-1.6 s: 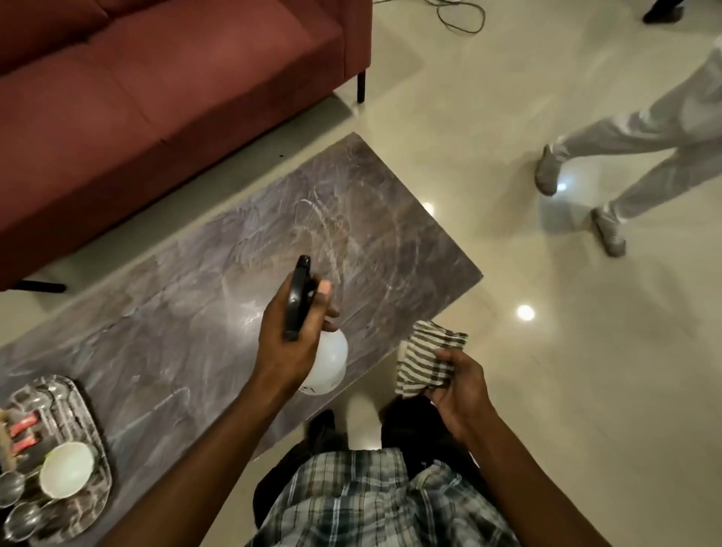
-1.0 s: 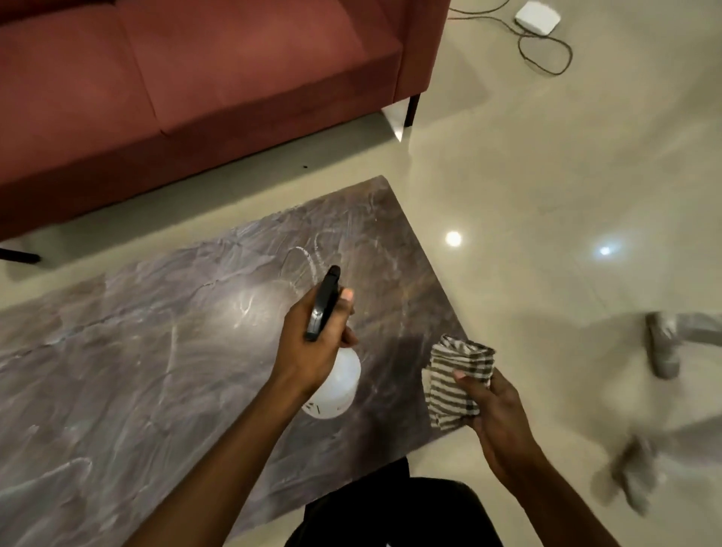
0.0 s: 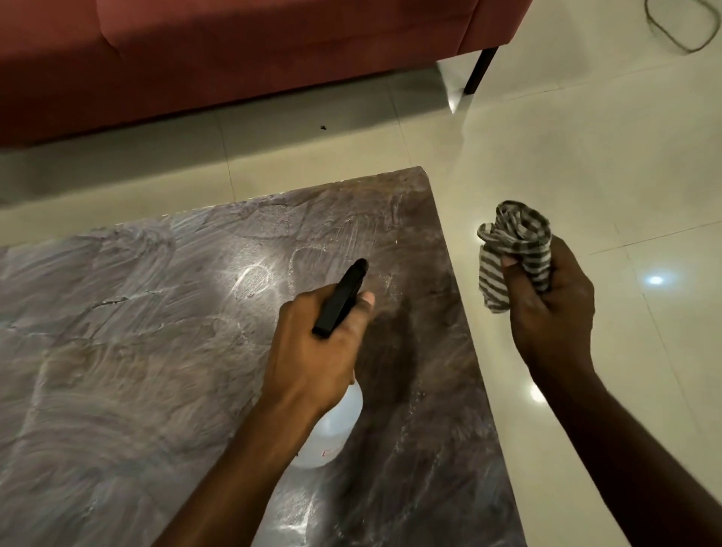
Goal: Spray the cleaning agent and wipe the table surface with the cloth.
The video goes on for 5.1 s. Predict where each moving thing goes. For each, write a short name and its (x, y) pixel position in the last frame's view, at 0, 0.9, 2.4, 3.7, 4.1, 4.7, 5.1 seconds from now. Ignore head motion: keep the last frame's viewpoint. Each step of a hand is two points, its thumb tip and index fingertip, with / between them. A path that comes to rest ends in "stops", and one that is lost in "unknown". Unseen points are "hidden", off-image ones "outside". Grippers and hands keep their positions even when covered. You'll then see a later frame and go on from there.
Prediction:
white spray bottle with black nozzle: (329, 355) (319, 366) (322, 390) (373, 478) (364, 515) outside outside
checked cloth: (513, 250) (485, 222) (391, 191) (408, 254) (407, 285) (412, 368) (416, 408)
left hand: (364, 293)/(355, 335) (360, 317)/(347, 357) (366, 351)/(342, 392) (413, 430)/(395, 485) (405, 468)/(381, 514) (405, 506)/outside outside
right hand: (512, 260)/(515, 237) (484, 227)/(487, 199) (404, 215)/(378, 173) (421, 284)/(387, 248) (418, 326)/(378, 290) (435, 385)/(391, 350) (439, 436)/(397, 400)

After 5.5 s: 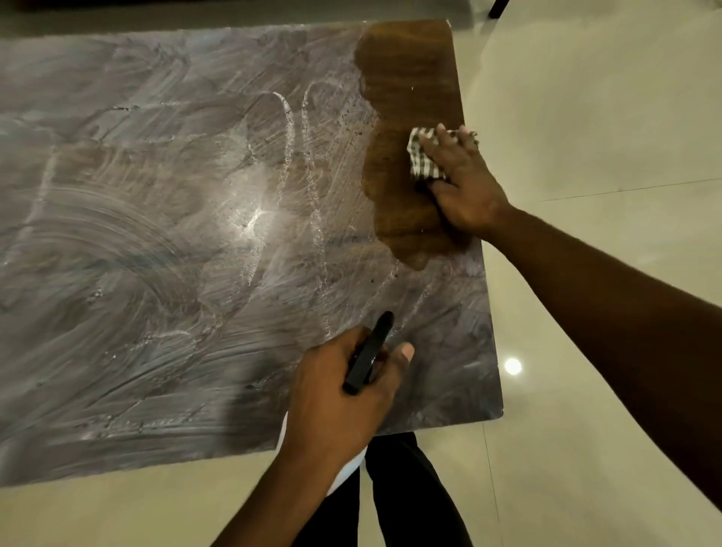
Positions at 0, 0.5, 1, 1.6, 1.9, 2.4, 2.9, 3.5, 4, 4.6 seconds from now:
white spray bottle with black nozzle: (359, 376) (378, 433) (391, 483) outside outside outside (289, 541) (271, 488) (252, 406) (235, 329)
checked cloth: (435, 153) (443, 252) (444, 263) (437, 362) (469, 399) (462, 367) (403, 360) (392, 288) (349, 302) (352, 253)
left hand: (406, 344)/(380, 377) (426, 396)/(403, 422) (438, 438)/(415, 454) (426, 505)/(398, 526) (407, 530)/outside (368, 509)/(344, 536) (335, 483)/(318, 518) (323, 435)/(312, 448) (304, 349)/(298, 366) (285, 267)/(282, 300)
right hand: (433, 191)/(415, 147) (440, 285)/(412, 243) (452, 299)/(427, 253) (441, 406)/(408, 366) (479, 422)/(460, 378) (462, 395)/(454, 348) (408, 392)/(380, 350) (399, 320)/(374, 274) (371, 320)/(332, 280) (367, 271)/(334, 232)

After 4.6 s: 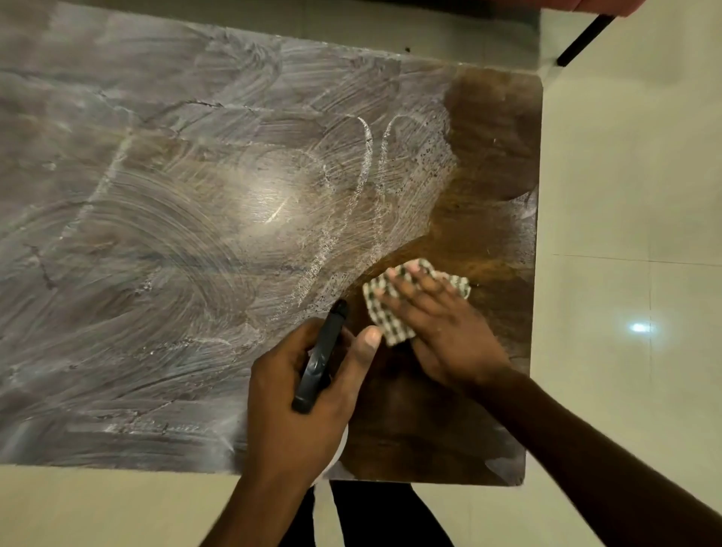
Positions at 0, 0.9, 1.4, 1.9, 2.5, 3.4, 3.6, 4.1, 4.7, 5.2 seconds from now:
white spray bottle with black nozzle: (311, 383) (310, 260) (296, 212) (279, 192) (225, 190) (146, 229) (140, 251) (148, 320) (144, 463) (151, 530)
checked cloth: (407, 299) (405, 170) (472, 89) (484, 69) (442, 64) (280, 119) (382, 99) (390, 164) (399, 248) (369, 326)
left hand: (373, 331)/(357, 357) (377, 221)/(354, 254) (364, 176)/(342, 208) (344, 152)/(324, 189) (285, 151)/(278, 177) (208, 192)/(170, 235) (207, 220)/(191, 247) (214, 285)/(188, 321) (215, 429)/(199, 446) (221, 492)/(199, 508)
right hand: (418, 320)/(393, 274) (385, 203)/(383, 150) (438, 113)/(449, 73) (466, 87)/(478, 49) (422, 81)/(435, 39) (301, 140)/(272, 96) (350, 126)/(360, 78) (369, 183)/(381, 136) (376, 265)/(389, 219) (372, 356)/(359, 304)

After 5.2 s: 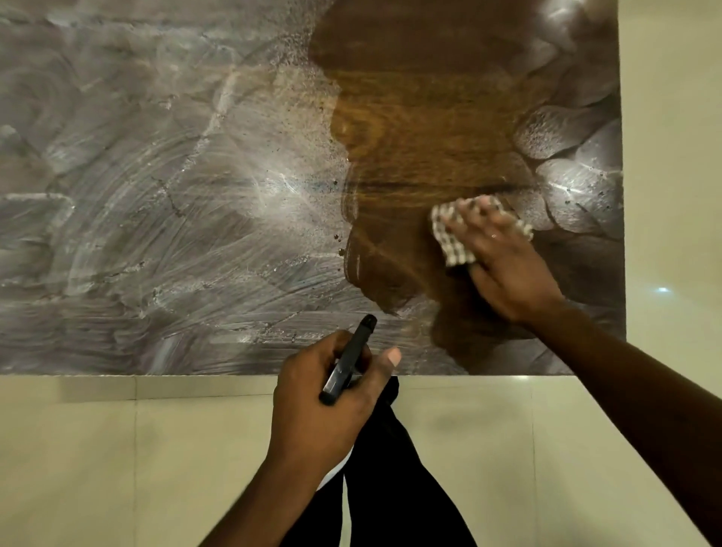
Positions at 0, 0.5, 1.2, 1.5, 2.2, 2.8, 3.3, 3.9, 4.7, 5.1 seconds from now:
white spray bottle with black nozzle: (336, 383) (318, 428) (242, 461) (204, 449) (182, 448) (168, 378) (173, 322) (168, 254) (159, 168) (156, 118)
checked cloth: (474, 229) (414, 352) (396, 364) (402, 329) (343, 305) (374, 248) (388, 178) (346, 141) (374, 68) (283, 103)
left hand: (395, 346)/(368, 369) (376, 397)/(352, 415) (299, 425)/(282, 444) (262, 401)/(233, 443) (239, 402)/(227, 424) (227, 330)/(217, 356) (234, 277)/(225, 304) (233, 212)/(223, 242) (216, 115)/(201, 171) (215, 79)/(206, 109)
right hand: (478, 257)/(463, 209) (423, 380)/(391, 344) (408, 386)/(393, 342) (377, 350)/(406, 304) (308, 334)/(319, 283) (338, 273)/(356, 222) (371, 205)/(374, 154) (348, 174)/(327, 126) (354, 87)/(368, 42) (299, 132)/(266, 100)

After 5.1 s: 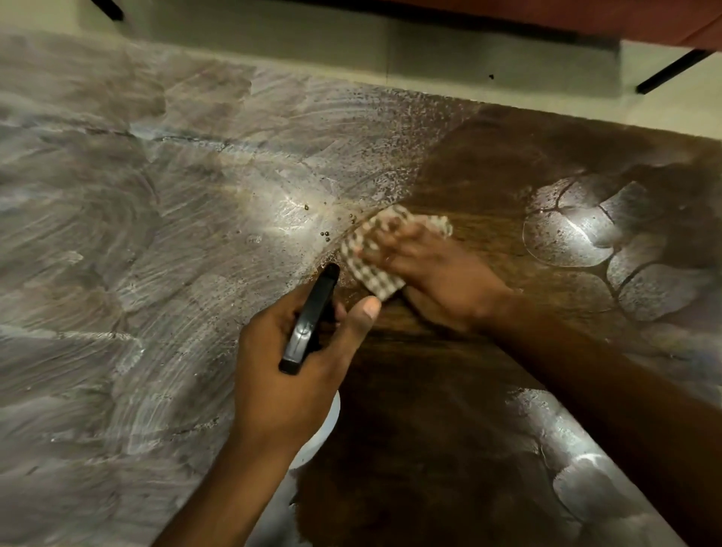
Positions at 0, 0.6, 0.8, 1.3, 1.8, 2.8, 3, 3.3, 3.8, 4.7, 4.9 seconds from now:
white spray bottle with black nozzle: (300, 347) (292, 263) (285, 262) (275, 248) (249, 286) (198, 456) (188, 493) (184, 530) outside outside outside
checked cloth: (386, 248) (369, 210) (492, 121) (368, 166) (353, 130) (286, 291) (325, 318) (384, 247) (404, 339) (281, 543) (371, 531)
left hand: (373, 304)/(353, 329) (364, 221)/(342, 249) (353, 217)/(308, 267) (340, 201)/(310, 250) (315, 240)/(291, 277) (268, 406)/(254, 431) (255, 428)/(230, 478) (248, 478)/(229, 507) outside outside outside
right hand: (400, 280)/(367, 243) (371, 254)/(341, 212) (480, 145)/(480, 94) (387, 184)/(359, 138) (359, 161)/(328, 115) (295, 330)/(253, 286) (346, 348)/(296, 313) (357, 281)/(359, 222) (383, 361)/(398, 305) outside/(259, 530) outside/(359, 501)

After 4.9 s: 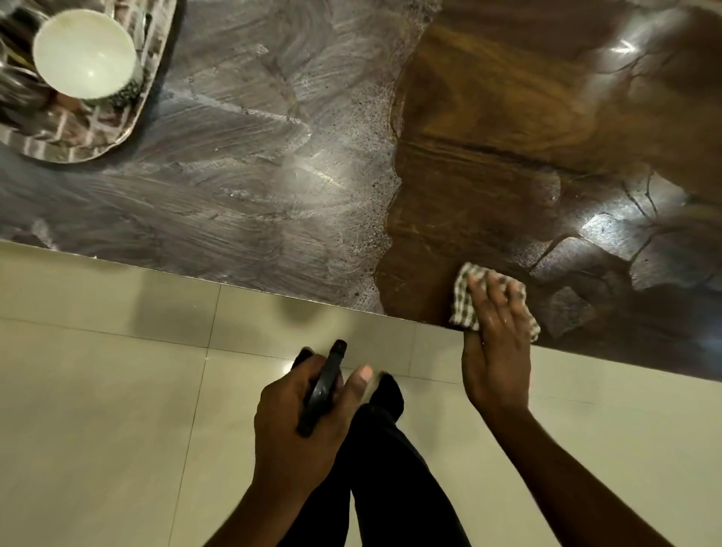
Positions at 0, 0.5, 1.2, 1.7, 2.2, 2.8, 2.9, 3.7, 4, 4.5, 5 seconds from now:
white spray bottle with black nozzle: (315, 408) (286, 405) (261, 319) (269, 253) (282, 179) (306, 162) (309, 197) (319, 2) outside outside outside
checked cloth: (492, 301) (434, 232) (443, 173) (355, 194) (342, 190) (361, 94) (350, 113) (427, 4) outside outside outside
left hand: (366, 370)/(345, 395) (340, 357)/(318, 396) (317, 275)/(307, 296) (330, 214)/(316, 244) (341, 149)/(325, 178) (354, 125)/(330, 164) (335, 163)/(312, 189) outside outside outside outside
right hand: (474, 328)/(481, 280) (431, 264)/(423, 218) (429, 202)/(426, 155) (370, 222)/(336, 187) (339, 243)/(312, 217) (358, 141)/(336, 99) (368, 160)/(328, 133) (437, 20)/outside outside outside outside

